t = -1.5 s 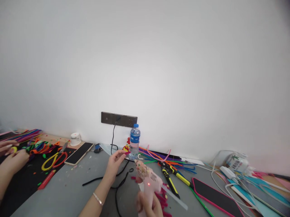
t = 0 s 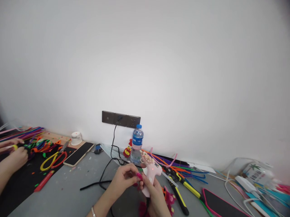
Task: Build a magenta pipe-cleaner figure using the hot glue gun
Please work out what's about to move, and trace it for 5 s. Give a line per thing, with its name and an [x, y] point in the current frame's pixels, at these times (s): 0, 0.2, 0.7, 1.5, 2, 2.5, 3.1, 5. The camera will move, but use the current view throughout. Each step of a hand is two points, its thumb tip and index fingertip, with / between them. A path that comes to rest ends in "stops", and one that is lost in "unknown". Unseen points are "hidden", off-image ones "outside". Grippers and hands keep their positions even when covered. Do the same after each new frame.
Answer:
pink hot glue gun: [151, 171] [150, 169] [148, 169] [156, 168] [153, 173] [151, 172] [151, 173] outside
magenta pipe-cleaner figure piece: [140, 177] [140, 178] [140, 183] [129, 162] [130, 163] [130, 163] [128, 162] [61, 205]
left hand: [141, 177]/[139, 179] [142, 179]/[140, 180] [141, 182]/[139, 184] [129, 161]/[127, 165] [129, 162]/[128, 166] [130, 162]/[130, 166] [128, 160]/[128, 164] [61, 208]/[59, 192]
right hand: [142, 174]/[143, 178] [142, 175]/[141, 179] [142, 178]/[141, 182] [156, 173]/[145, 171] [150, 176]/[146, 186] [149, 176]/[143, 181] [149, 177]/[144, 183] outside/[101, 199]

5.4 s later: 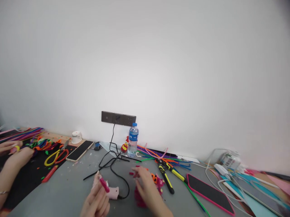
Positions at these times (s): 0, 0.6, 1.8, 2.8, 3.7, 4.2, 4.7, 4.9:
magenta pipe-cleaner figure piece: [104, 184] [133, 155] [135, 159] [135, 159] [140, 164] stops
short magenta pipe-cleaner segment: hidden hidden [145, 157] [137, 174] [143, 165] hidden hidden hidden
left hand: [108, 185]/[109, 182] [134, 155]/[132, 159] [135, 158]/[135, 162] [134, 158]/[134, 162] [141, 163]/[139, 168] stops
right hand: [136, 182]/[130, 173] [141, 187]/[139, 189] [145, 158]/[146, 163] [142, 176]/[140, 177] [142, 160]/[144, 166] stops

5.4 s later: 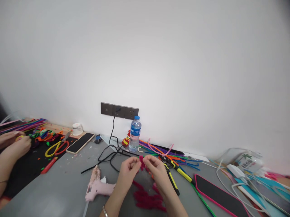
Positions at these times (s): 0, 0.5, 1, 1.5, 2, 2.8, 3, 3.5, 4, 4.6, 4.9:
pink hot glue gun: [97, 187] [97, 187] [97, 187] [97, 187] [101, 180] [146, 150] [141, 152] [138, 152] [135, 151] [134, 152] [133, 152]
magenta pipe-cleaner figure piece: [141, 162] [139, 160] [143, 163] [94, 149] [69, 140] [126, 148] [125, 147] [125, 148] [126, 148] [123, 147] [122, 145]
left hand: [142, 161]/[140, 166] [137, 160]/[137, 162] [139, 165]/[141, 167] [94, 152]/[92, 153] [68, 141]/[66, 144] [125, 147]/[124, 152] [124, 146]/[123, 151] [125, 147]/[123, 152] [125, 147]/[124, 152] [123, 146]/[123, 150] [121, 145]/[121, 149]
right hand: [143, 158]/[144, 163] [145, 157]/[146, 158] [146, 161]/[146, 165] [127, 174]/[122, 172] [116, 187]/[111, 173] [146, 156]/[140, 165] [140, 160]/[139, 172] [138, 159]/[134, 164] [137, 160]/[135, 166] [136, 161]/[134, 167] [136, 161]/[135, 168]

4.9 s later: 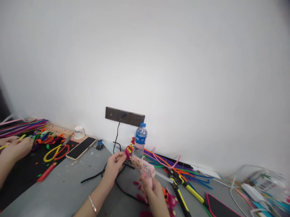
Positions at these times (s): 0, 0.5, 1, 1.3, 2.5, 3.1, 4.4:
pink hot glue gun: [146, 168] [142, 177] [110, 201] [123, 206] stops
magenta pipe-cleaner figure piece: [127, 154] [119, 147] [76, 141] [132, 148] [148, 169] [151, 172] [151, 172]
short magenta pipe-cleaner segment: hidden hidden [140, 186] [141, 188] [145, 193] [157, 169] hidden
left hand: [127, 154]/[125, 158] [118, 147]/[116, 151] [81, 145]/[77, 146] [133, 150]/[130, 153] [150, 171]/[147, 176] [136, 175]/[131, 177] [152, 173]/[148, 179]
right hand: [143, 175]/[140, 182] [136, 182]/[134, 177] [120, 210]/[114, 197] [140, 185]/[139, 188] [155, 199]/[149, 199] [160, 169]/[159, 175] [156, 171]/[157, 176]

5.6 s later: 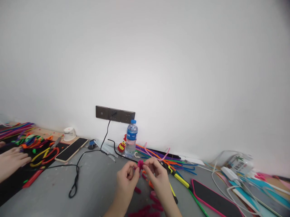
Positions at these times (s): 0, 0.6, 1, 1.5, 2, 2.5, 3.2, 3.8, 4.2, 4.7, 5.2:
magenta pipe-cleaner figure piece: [140, 164] [140, 164] [140, 164] [143, 169] [144, 172] [145, 172] [146, 174] [146, 173] [146, 172] [144, 171] [144, 167]
left hand: [139, 168]/[138, 172] [139, 168]/[138, 171] [140, 168]/[139, 171] [140, 169]/[141, 173] [140, 170]/[141, 174] [140, 171]/[142, 176] [142, 173]/[143, 178] [142, 174]/[143, 179] [143, 173]/[144, 179] [140, 169]/[141, 174] [137, 167]/[139, 163]
right hand: [143, 164]/[144, 168] [144, 165]/[144, 170] [143, 167]/[145, 164] [143, 171]/[144, 168] [143, 174]/[145, 171] [144, 175]/[146, 171] [145, 176]/[146, 173] [145, 174]/[147, 174] [146, 174]/[148, 171] [143, 173]/[145, 172] [146, 170]/[147, 169]

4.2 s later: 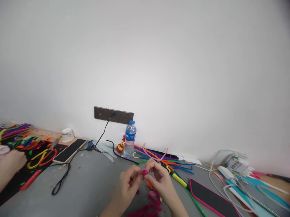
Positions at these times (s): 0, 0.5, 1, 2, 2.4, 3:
left hand: [142, 173]/[142, 179] [138, 169]/[139, 174] [136, 168]/[137, 164] [136, 169]/[136, 169] stops

